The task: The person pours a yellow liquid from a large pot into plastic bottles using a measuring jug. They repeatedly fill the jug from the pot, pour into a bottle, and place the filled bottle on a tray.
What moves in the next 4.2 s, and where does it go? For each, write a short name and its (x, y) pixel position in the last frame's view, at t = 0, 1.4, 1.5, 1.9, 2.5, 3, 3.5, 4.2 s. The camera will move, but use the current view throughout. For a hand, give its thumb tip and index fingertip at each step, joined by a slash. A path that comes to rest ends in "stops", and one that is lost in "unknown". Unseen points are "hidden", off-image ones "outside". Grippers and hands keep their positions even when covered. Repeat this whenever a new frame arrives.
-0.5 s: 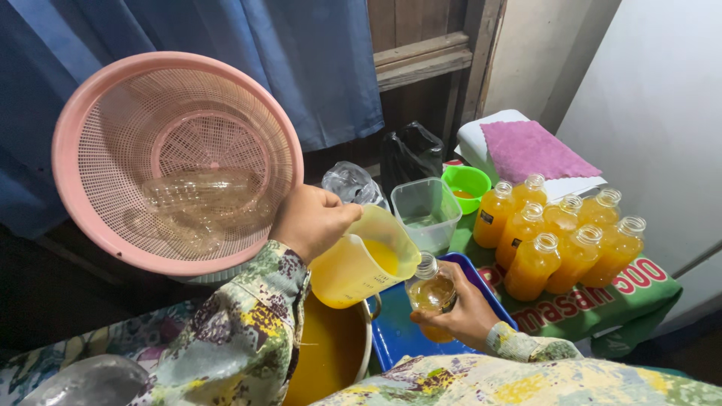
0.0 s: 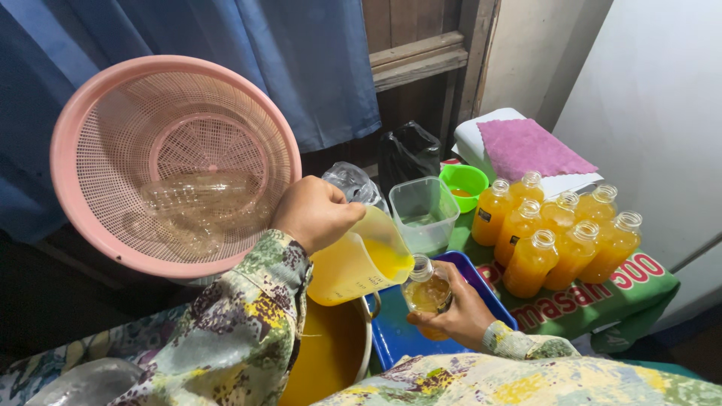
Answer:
left hand: (359, 210)/(342, 222) (366, 205)/(351, 212) (367, 204)/(351, 211) (369, 203)/(350, 211) (372, 202)/(356, 210) (372, 202)/(359, 208) (373, 203)/(362, 206) (377, 204)/(368, 204)

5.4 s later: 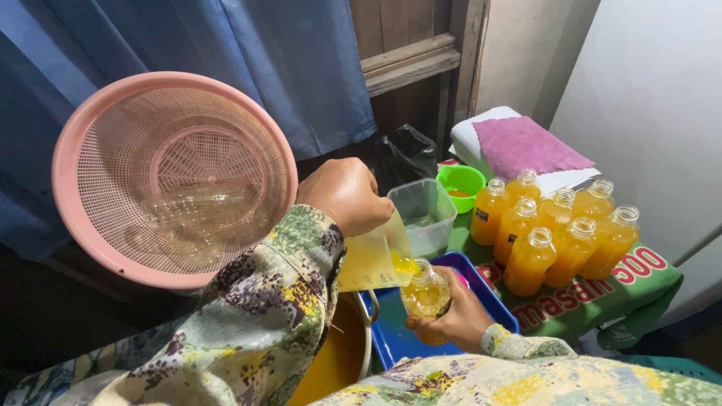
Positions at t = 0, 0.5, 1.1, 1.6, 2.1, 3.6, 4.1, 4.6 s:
translucent plastic measuring jug: (371, 253) (374, 252) (375, 252) (375, 252) (377, 251) (380, 251) (393, 224) (415, 237)
clear plastic bottle: (428, 301) (427, 301) (426, 302) (426, 303) (427, 302) (435, 297) (455, 277) (476, 272)
left hand: (377, 208)/(368, 209) (378, 207)/(367, 214) (379, 207)/(368, 214) (378, 208)/(369, 215) (378, 208)/(370, 216) (357, 213)/(354, 235) (355, 216)/(364, 231) (387, 244)/(395, 252)
right hand: (408, 324)/(424, 271) (408, 324)/(423, 272) (407, 325)/(421, 272) (407, 327)/(421, 274) (407, 327)/(421, 273) (418, 318)/(436, 270) (435, 287)/(461, 245) (456, 279)/(491, 242)

